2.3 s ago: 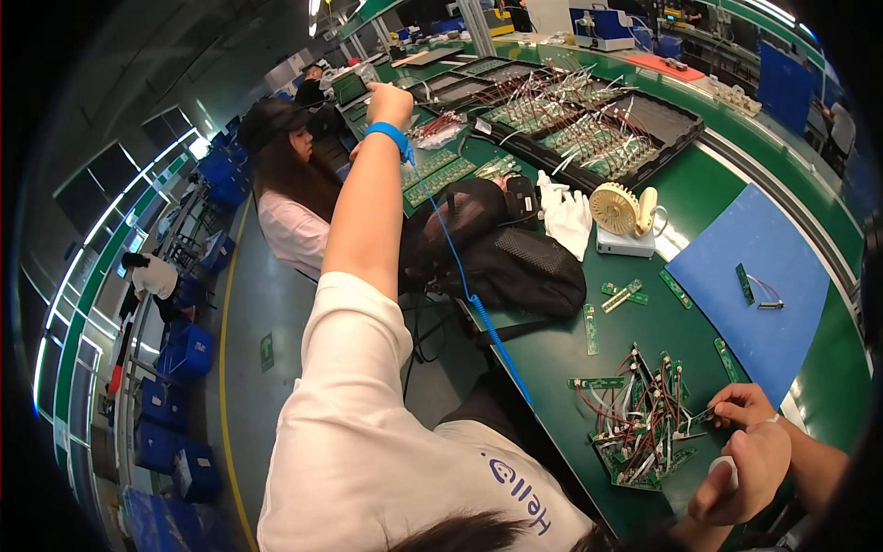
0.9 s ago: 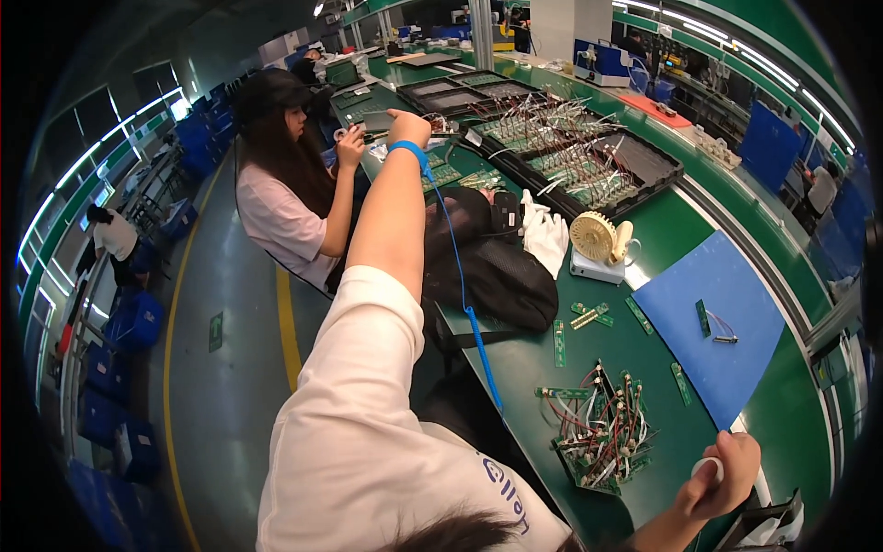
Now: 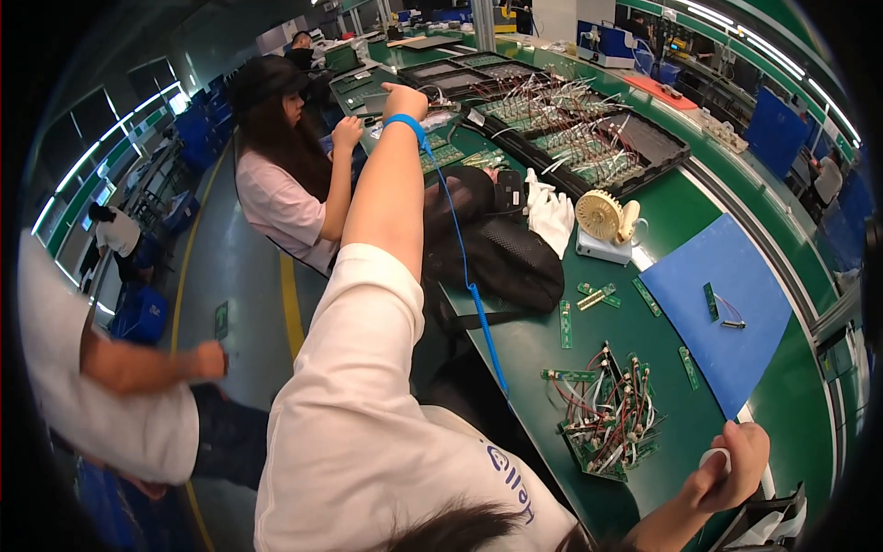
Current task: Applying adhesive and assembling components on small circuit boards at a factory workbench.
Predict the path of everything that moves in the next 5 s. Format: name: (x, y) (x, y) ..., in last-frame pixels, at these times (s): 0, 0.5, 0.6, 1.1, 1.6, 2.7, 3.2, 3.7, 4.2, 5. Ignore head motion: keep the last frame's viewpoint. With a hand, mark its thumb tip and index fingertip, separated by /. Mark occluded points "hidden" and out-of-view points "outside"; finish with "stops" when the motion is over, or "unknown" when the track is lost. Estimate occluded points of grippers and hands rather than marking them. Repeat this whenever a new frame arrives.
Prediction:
white glue bottle: (715, 461) (714, 457) (714, 460) (712, 460) (708, 461) (723, 451) (669, 458) (644, 430) (642, 430) (641, 442)
wired pair of green circuit boards: hidden hidden hidden hidden hidden (683, 305) (671, 343) (675, 350) (678, 355) (667, 343)
left hand: (408, 123)/(401, 122) (401, 84)/(381, 70) (394, 82)/(367, 69) (415, 81)/(380, 61) (427, 87)/(395, 64) (675, 298)/(678, 267) (662, 339)/(668, 316) (663, 350)/(673, 326) (663, 356)/(676, 329) (661, 334)/(667, 311)
right hand: (714, 457)/(735, 421) (707, 462)/(732, 420) (705, 467)/(733, 422) (715, 457)/(730, 424) (704, 462)/(723, 425) (695, 521)/(702, 493) (650, 511)/(648, 510) (598, 489)/(604, 469) (602, 468)/(610, 468) (592, 491)/(601, 481)

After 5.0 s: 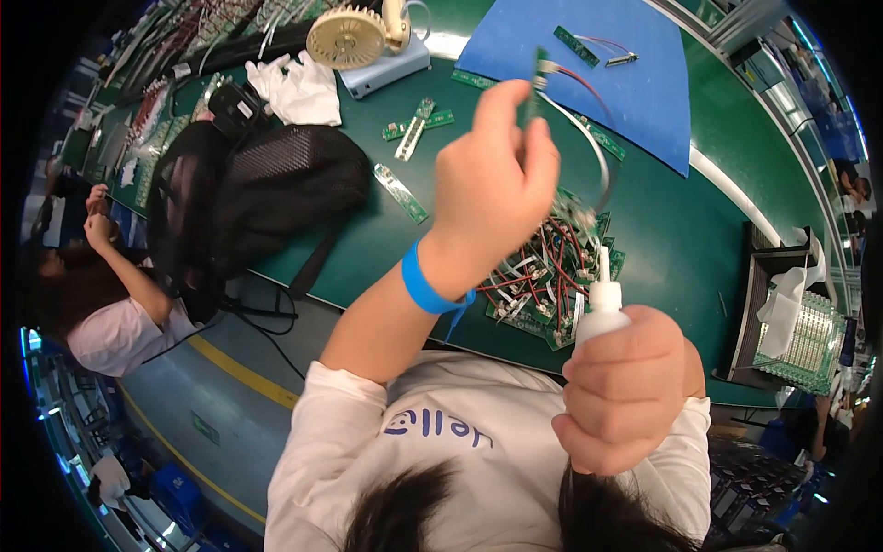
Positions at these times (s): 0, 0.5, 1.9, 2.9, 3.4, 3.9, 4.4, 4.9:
white glue bottle: (603, 327) (703, 286) (630, 308) (626, 306) (600, 248) (653, 274) (659, 259) (664, 244)
wired pair of green circuit boards: (555, 145) (557, 55) stops
wired pair of green circuit boards: hidden hidden (611, 231) (605, 238) (542, 164) (519, 148) (508, 141) (584, 165)
left hand: (536, 134)/(524, 98) (545, 65)/(528, 57) (612, 198)/(600, 185) (607, 213)/(598, 196) (528, 109)/(514, 104) (493, 84)/(490, 83) (467, 78)/(466, 81) (535, 109)/(561, 133)
right hand: (571, 443)/(576, 417) (647, 371)/(664, 373) (596, 408)/(608, 407) (584, 442)/(587, 399) (577, 239)/(613, 240) (635, 234)/(639, 237) (524, 234)/(532, 231) (628, 207)/(643, 202)

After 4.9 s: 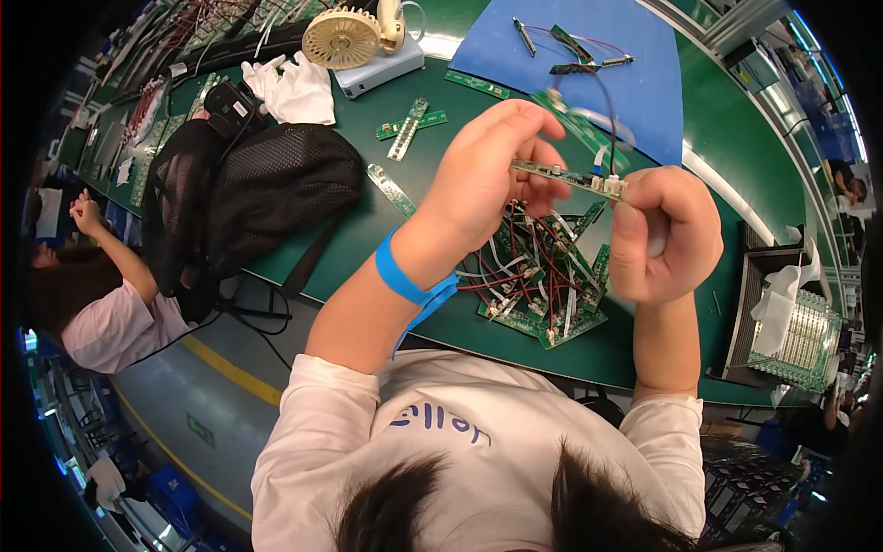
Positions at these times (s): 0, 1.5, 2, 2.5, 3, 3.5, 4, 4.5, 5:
white glue bottle: (657, 240) (671, 280) (672, 275) (672, 278) (724, 305) (784, 286) (775, 292) (735, 317) (698, 280)
wired pair of green circuit boards: (577, 163) (583, 173) (581, 169) (583, 171) (536, 127) (669, 141) stops
wired pair of green circuit boards: hidden hidden hidden hidden hidden hidden (598, 170) (582, 219) (591, 244)
left hand: (527, 107)/(553, 131) (604, 240)/(599, 210) (603, 237)/(597, 207) (606, 243)/(600, 213) (577, 165)/(558, 149) (583, 165)/(587, 147) (566, 133)/(583, 125) (597, 200)/(600, 197) (615, 248)/(623, 240)
right hand: (620, 204)/(635, 198) (721, 411)/(703, 356) (718, 402)/(695, 346) (722, 403)/(698, 351) (767, 420)/(762, 385) (815, 371)/(815, 352) (806, 375)/(803, 357) (765, 422)/(765, 397) (758, 367)/(743, 347)

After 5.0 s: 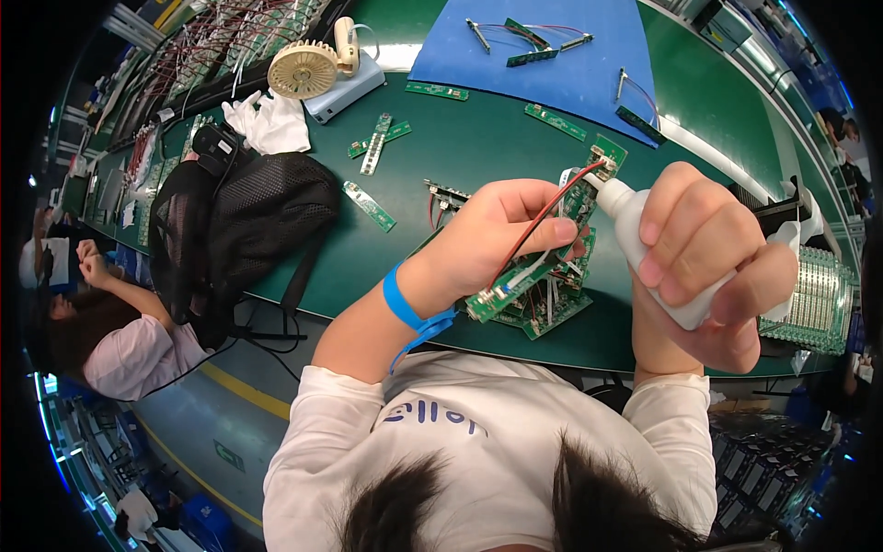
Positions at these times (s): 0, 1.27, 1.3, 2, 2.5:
white glue bottle: (655, 246) (656, 250) (656, 250) (636, 279) (678, 251)
wired pair of green circuit boards: (555, 228) (562, 228) (562, 228) (520, 185) (511, 165)
left hand: (577, 228)/(590, 219) (567, 230)/(579, 221) (567, 230)/(579, 221) (538, 162)/(553, 170) (532, 142)/(532, 148)
right hand: (739, 336)/(722, 315) (726, 356)/(713, 331) (726, 357)/(713, 332) (771, 342)/(746, 321) (780, 268)/(755, 285)

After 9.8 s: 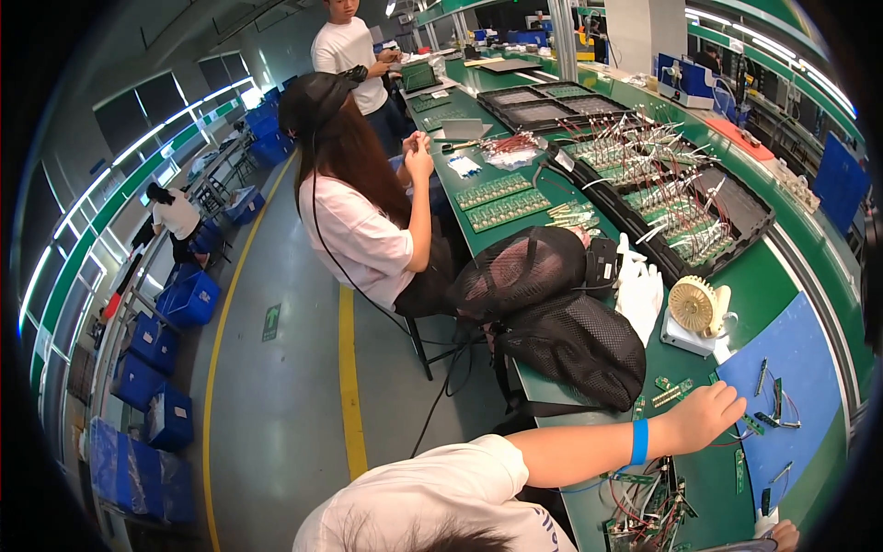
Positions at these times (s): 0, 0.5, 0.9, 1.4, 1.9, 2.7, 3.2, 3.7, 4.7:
white glue bottle: hidden (761, 536) outside outside (708, 549) (718, 549) (715, 550) (717, 547) hidden
wired pair of green circuit boards: (745, 424) (733, 416) (731, 363) (710, 423) (718, 475) (721, 484) (717, 484) (719, 483) (740, 404)
left hand: (719, 421)/(737, 401) (717, 415)/(733, 396) (721, 365)/(727, 356) (736, 416)/(739, 418) (737, 472)/(737, 480) (733, 487)/(733, 492) (732, 486)/(733, 492) (733, 485)/(734, 490) (745, 404)/(745, 401)

